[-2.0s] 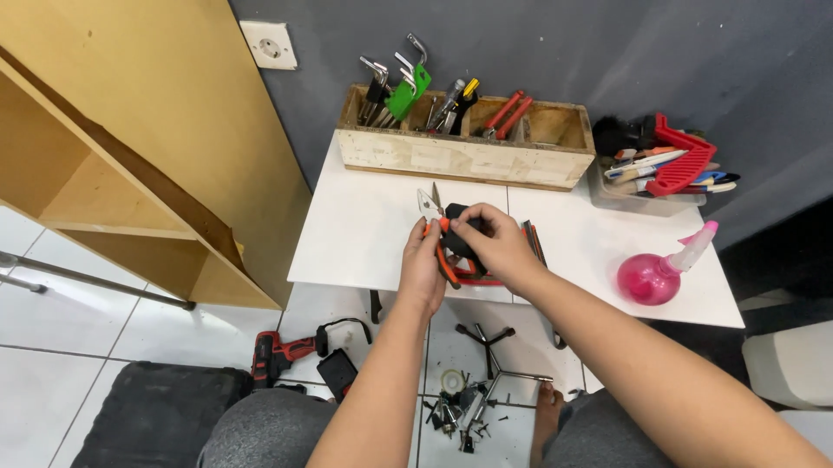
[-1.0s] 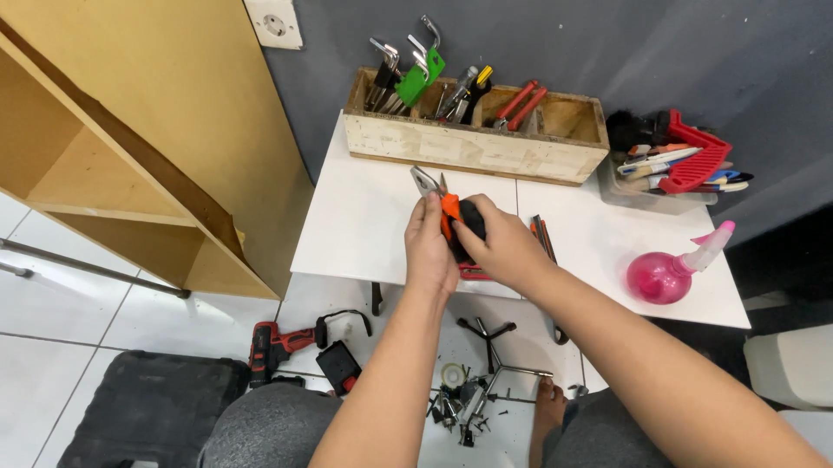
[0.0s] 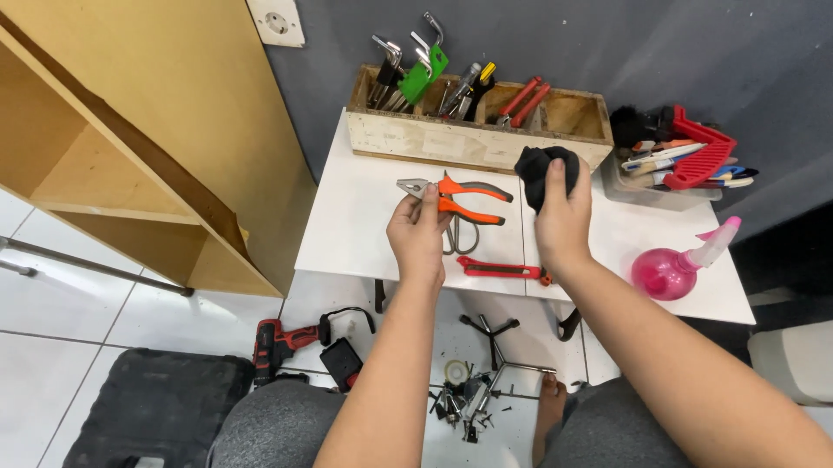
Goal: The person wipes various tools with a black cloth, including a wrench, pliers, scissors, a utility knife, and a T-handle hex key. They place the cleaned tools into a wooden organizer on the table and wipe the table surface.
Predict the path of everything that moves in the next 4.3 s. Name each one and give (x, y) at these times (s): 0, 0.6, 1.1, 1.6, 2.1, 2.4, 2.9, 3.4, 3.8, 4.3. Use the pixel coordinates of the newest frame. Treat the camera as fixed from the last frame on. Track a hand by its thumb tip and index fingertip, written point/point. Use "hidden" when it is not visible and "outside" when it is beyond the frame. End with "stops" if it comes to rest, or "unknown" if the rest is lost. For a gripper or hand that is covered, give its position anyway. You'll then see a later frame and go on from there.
orange and gray pliers: (454, 199) (450, 202) (457, 211) (466, 240) (478, 232) (489, 239) (485, 242) (492, 243) (506, 241) (491, 240)
black cloth: (543, 173) (472, 217) (532, 184) (473, 208) (484, 186) (528, 186) (537, 180) (499, 214) (514, 198) (526, 185)
left hand: (432, 187)/(433, 192) (436, 197)/(437, 205) (428, 187)/(433, 187) (482, 224)/(475, 198) (479, 206)/(467, 206) (513, 260)/(484, 223) (499, 268)/(484, 233) (517, 270)/(482, 236) (530, 265)/(493, 240) (503, 253)/(492, 246)
right hand: (563, 163)/(556, 156) (457, 219)/(486, 213) (557, 149)/(542, 168) (467, 227)/(452, 198) (489, 171)/(481, 158) (561, 161)/(548, 157) (560, 143)/(544, 142) (495, 183)/(485, 190) (508, 173)/(512, 196) (564, 150)/(524, 160)

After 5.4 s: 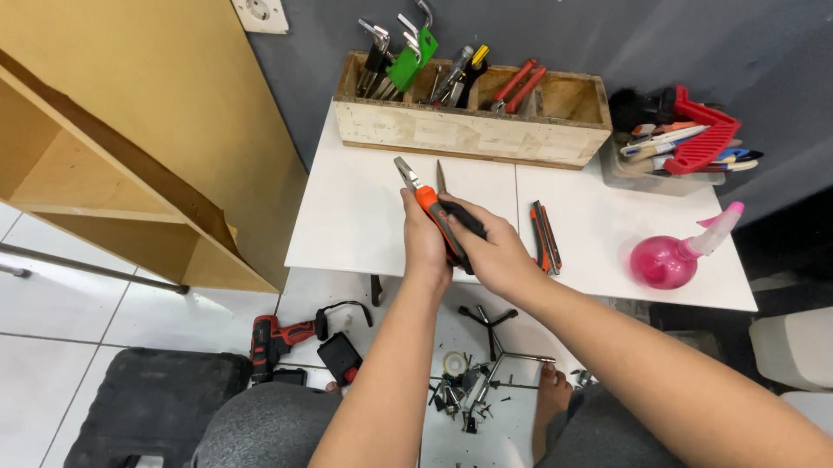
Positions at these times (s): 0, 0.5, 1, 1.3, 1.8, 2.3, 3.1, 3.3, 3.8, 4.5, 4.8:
orange and gray pliers: (431, 207) (406, 205) (452, 181) (468, 163) (523, 117) (524, 91) stops
black cloth: (463, 226) (473, 257) (474, 246) (476, 244) (422, 215) (424, 216) (426, 212) (427, 210) (448, 217) (472, 220) (454, 234)
left hand: (408, 185)/(444, 201) (370, 187)/(408, 195) (436, 171)/(437, 173) (502, 197)/(480, 202) (402, 195)/(403, 203) (406, 206)/(406, 214) (411, 203)/(408, 211) (414, 202)/(411, 209) (434, 197)/(437, 201) (452, 216)/(453, 210) (444, 209)/(399, 193)
right hand: (446, 214)/(438, 199) (462, 236)/(451, 218) (460, 180)/(461, 167) (473, 160)/(475, 149) (530, 104)/(533, 110) (518, 67)/(523, 74) (509, 87)/(534, 57) (511, 93)/(542, 57) (440, 210)/(448, 201) (483, 207)/(478, 202) (478, 226)/(497, 162)

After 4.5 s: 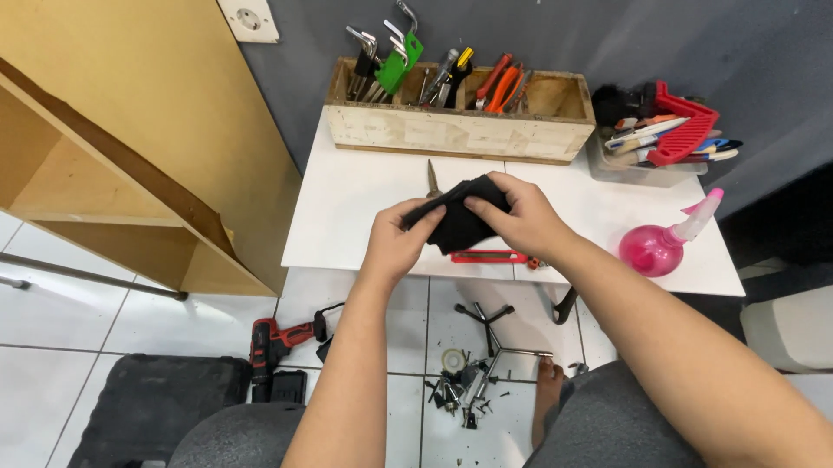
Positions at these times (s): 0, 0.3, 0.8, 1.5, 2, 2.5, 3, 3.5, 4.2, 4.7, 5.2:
black cloth: (462, 214) (446, 228) (467, 234) (490, 209) (461, 187) (506, 148) (474, 164) (495, 161) (456, 188) (452, 192) (460, 200)
metal scissors: (433, 186) (433, 186) (433, 186) (435, 206) (454, 192) (466, 200) (466, 218) (478, 201) (456, 186) (432, 172) (424, 213)
left hand: (443, 211)/(444, 205) (434, 203)/(391, 191) (449, 223)/(435, 221) (409, 211)/(411, 211) (437, 196)/(433, 196) (448, 209)/(443, 210) (461, 201)/(470, 218) (470, 207)/(461, 221) (448, 196)/(451, 217) (417, 193)/(428, 205) (423, 186)/(437, 185)
right hand: (472, 201)/(468, 197) (468, 219)/(485, 158) (481, 228)/(483, 217) (497, 197)/(497, 184) (451, 178)/(459, 173) (521, 126)/(514, 132) (480, 125)/(473, 161) (517, 126)/(498, 146) (443, 175)/(455, 199) (435, 200)/(444, 194) (433, 201)/(442, 197)

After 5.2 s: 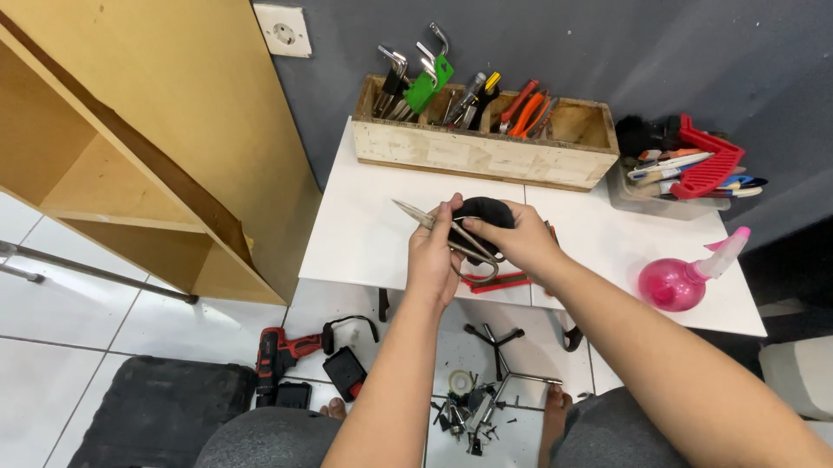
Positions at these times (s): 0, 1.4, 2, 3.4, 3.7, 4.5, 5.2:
black cloth: (482, 221) (474, 240) (493, 220) (568, 134) (567, 109) (519, 147) (545, 191)
metal scissors: (445, 233) (421, 222) (443, 222) (535, 109) (530, 99) (528, 108) (528, 108)
red utility knife: (498, 282) (498, 282) (498, 282) (498, 282) (498, 282) (509, 276) (492, 248)
left hand: (445, 205)/(459, 204) (393, 199)/(404, 172) (440, 206)/(455, 199) (470, 232)/(473, 238) (478, 236)/(480, 245) (514, 263)/(504, 262) (496, 261)/(483, 248)
right hand: (455, 220)/(463, 216) (479, 211)/(465, 221) (488, 179)/(489, 204) (579, 77)/(582, 73) (564, 50)/(567, 53) (522, 97)/(527, 104) (561, 183)/(562, 170)

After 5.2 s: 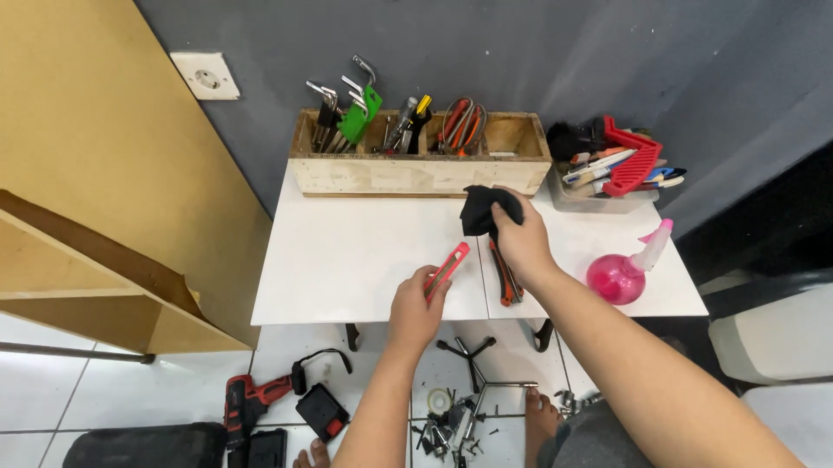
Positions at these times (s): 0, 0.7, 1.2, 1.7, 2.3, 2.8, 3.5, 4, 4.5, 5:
black cloth: (485, 211) (439, 247) (417, 242) (444, 236) (403, 254) (422, 236) (447, 267) (440, 295) (418, 284) (422, 282)
red utility knife: (445, 270) (430, 241) (420, 247) (411, 253) (392, 229) (402, 238) (415, 251) (424, 211) (468, 170) (452, 139)
left hand: (449, 284)/(436, 272) (432, 271)/(420, 246) (408, 257)/(434, 256) (405, 256)/(417, 243) (406, 247)/(419, 235) (440, 262)/(456, 254) (412, 257)/(419, 241) (415, 250)/(430, 250) (392, 255)/(408, 257) (401, 258)/(411, 259)
right hand: (498, 202)/(499, 188) (436, 234)/(434, 257) (413, 267)/(409, 239) (443, 219)/(432, 235) (413, 288)/(395, 245) (418, 246)/(421, 228) (433, 245)/(428, 226) (424, 236)/(425, 230) (479, 180)/(477, 175) (460, 138)/(447, 136)

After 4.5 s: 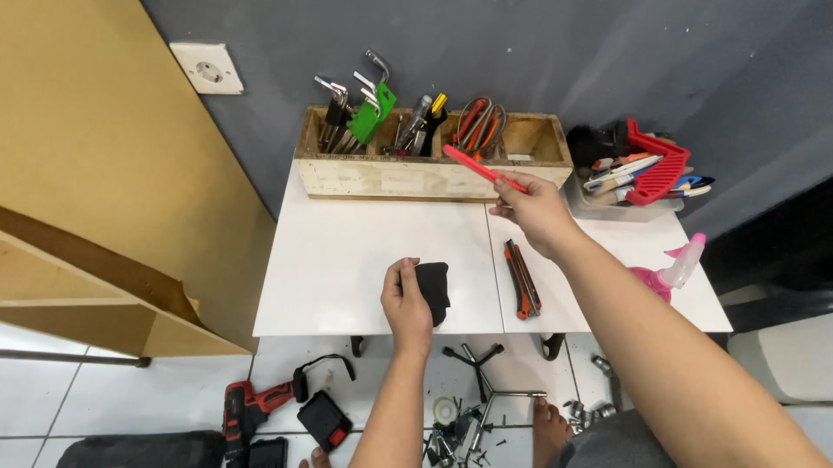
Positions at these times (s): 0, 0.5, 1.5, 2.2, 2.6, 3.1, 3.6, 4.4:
black cloth: (429, 291) (433, 289) (443, 280) (547, 251) (567, 263) (473, 251) (442, 251) (457, 266)
red utility knife: (484, 170) (468, 137) stops
black and orange utility knife: (522, 279) (522, 279) (522, 279) (522, 279) (527, 275) (508, 273) (450, 256) (452, 266)
left hand: (403, 260)/(419, 261) (412, 264)/(422, 264) (444, 273)/(441, 242) (526, 295)/(500, 286) (525, 292)/(504, 291) (508, 298)/(473, 257) (465, 278)/(428, 241) (479, 299)/(431, 245)
right hand: (496, 182)/(494, 176) (477, 136)/(462, 134) (450, 266)/(444, 243) (549, 248)/(551, 222) (567, 260)/(570, 246) (496, 243)/(481, 245) (454, 243)/(435, 254) (456, 243)/(448, 255)

